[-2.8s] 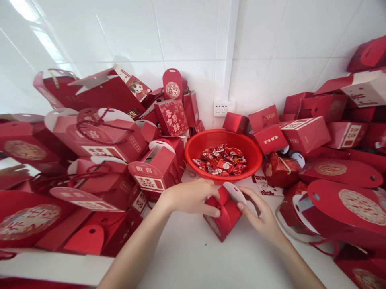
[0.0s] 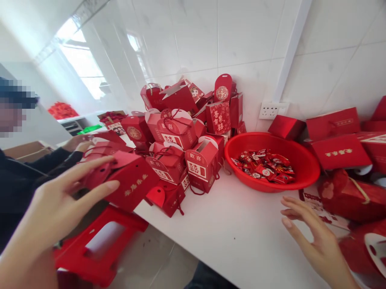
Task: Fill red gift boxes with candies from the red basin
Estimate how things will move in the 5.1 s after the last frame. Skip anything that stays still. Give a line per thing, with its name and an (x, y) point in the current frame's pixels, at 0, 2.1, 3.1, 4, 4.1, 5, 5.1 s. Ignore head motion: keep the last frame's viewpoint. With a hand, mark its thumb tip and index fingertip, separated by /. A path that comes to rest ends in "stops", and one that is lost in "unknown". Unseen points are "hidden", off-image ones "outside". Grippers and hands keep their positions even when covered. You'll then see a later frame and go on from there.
small red gift box: (341, 153) (341, 153) (352, 138) (274, 223) (266, 214) (270, 219) (271, 220)
left hand: (115, 175)/(108, 158) (206, 203)/(213, 195) (337, 151)/(352, 120) (267, 204)/(264, 194) (261, 201)/(255, 191) (276, 220)/(280, 202) (277, 215)/(273, 203)
right hand: (285, 217)/(281, 203) (282, 212)/(276, 203) (297, 205)/(289, 199) (321, 204)/(306, 194) (313, 206)/(303, 194) (284, 229)/(271, 204) (291, 228)/(276, 205)

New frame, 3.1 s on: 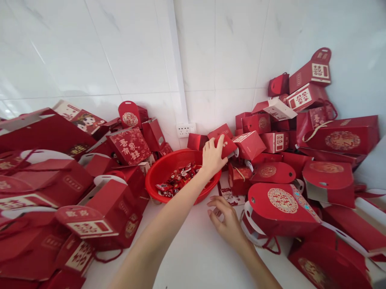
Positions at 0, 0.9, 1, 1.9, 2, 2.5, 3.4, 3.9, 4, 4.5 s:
small red gift box: (226, 146) (196, 244) (192, 237) (191, 242) (191, 243) (198, 244) (185, 251) (189, 235) (188, 235) (184, 238)
left hand: (224, 157)/(223, 136) (181, 230)/(187, 216) (179, 229)/(181, 216) (192, 243)/(195, 219) (192, 236)/(190, 224) (174, 247)/(192, 228) (160, 245)/(172, 219) (162, 241)/(170, 215) (162, 241)/(170, 215) (162, 200)/(168, 197)
right hand: (212, 211)/(206, 209) (219, 204)/(213, 198) (215, 208)/(211, 199) (194, 250)/(188, 226) (198, 246)/(191, 224) (210, 220)/(211, 215) (191, 263)/(190, 212) (199, 224)/(206, 212) (199, 223)/(204, 216) (199, 211)/(202, 202)

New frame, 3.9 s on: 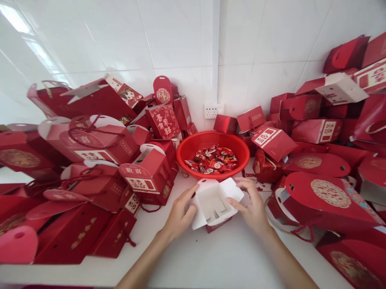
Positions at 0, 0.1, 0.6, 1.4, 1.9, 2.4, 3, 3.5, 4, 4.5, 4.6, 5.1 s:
handful of red wrapped candies: hidden hidden hidden (229, 145) (230, 143) (225, 143) (229, 142) (238, 146) stops
left hand: (195, 204)/(199, 185) (194, 204)/(200, 186) (197, 171)/(200, 170) (216, 158)/(223, 146) (221, 163)/(219, 159) (219, 149)/(221, 146) (224, 149)/(227, 147) (225, 165)/(227, 157) (215, 148)/(215, 143) (215, 159)/(223, 160) (213, 160)/(221, 161) (227, 169)/(226, 167)
right hand: (228, 197)/(235, 188) (228, 196)/(232, 191) (230, 186)/(232, 179) (233, 140)/(234, 139) (231, 140)/(234, 138) (229, 141)/(232, 139) (232, 138)/(234, 141) (242, 138)/(243, 138) (238, 139)/(241, 137) stops

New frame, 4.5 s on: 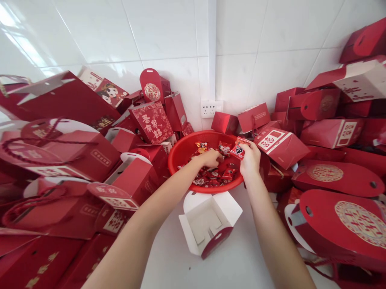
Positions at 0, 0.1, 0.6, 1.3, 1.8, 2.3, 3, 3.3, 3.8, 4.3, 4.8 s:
handful of red wrapped candies: (239, 149) (239, 150) (239, 150) (238, 149) (239, 148) (228, 148) (233, 151) stops
left hand: (213, 164)/(223, 165) (210, 166)/(219, 166) (226, 178)/(226, 175) (219, 172)/(218, 168) (213, 180)/(214, 173) (226, 151)/(224, 143) (205, 162)/(205, 163) (206, 166)/(213, 163) (211, 159)/(218, 156) (216, 168)/(215, 168) (210, 165)/(214, 164)
right hand: (240, 144)/(242, 141) (240, 144)/(242, 142) (239, 144)/(241, 143) (237, 144)/(237, 141) (236, 142)/(237, 140) (227, 142)/(228, 142) (229, 146)/(233, 144) (228, 147)/(234, 143) (230, 142)/(235, 142) stops

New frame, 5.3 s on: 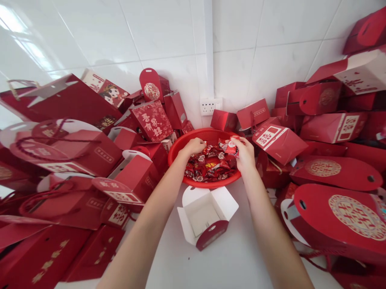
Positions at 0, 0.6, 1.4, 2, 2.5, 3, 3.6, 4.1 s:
left hand: (203, 148)/(204, 151) (197, 164)/(193, 161) (217, 164)/(220, 163) (206, 147)/(206, 151) (207, 152)/(209, 156) (216, 179)/(215, 172) (212, 155)/(213, 156) (213, 173)/(220, 171)

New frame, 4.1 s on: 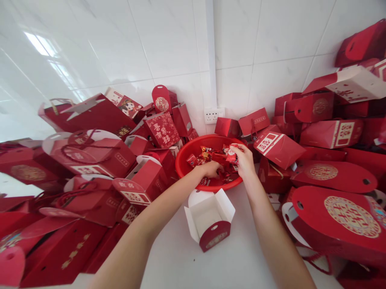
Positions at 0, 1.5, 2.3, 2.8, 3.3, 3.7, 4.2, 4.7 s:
handful of red wrapped candies: (233, 153) (220, 160) (219, 157) (216, 164) (217, 159) (213, 163) stops
left hand: (218, 178)/(224, 176) (198, 161)/(206, 163) (204, 164)/(202, 154) (206, 173)/(209, 164) (203, 164)/(205, 165) (199, 170)/(200, 165) (197, 166)/(196, 165) (199, 169)/(197, 169)
right hand: (229, 146)/(233, 145) (210, 163)/(211, 151) (210, 159)/(212, 150) (205, 168)/(206, 158) (207, 159)/(212, 148) (205, 166)/(206, 153) (207, 161)/(211, 153) (207, 163)/(211, 153)

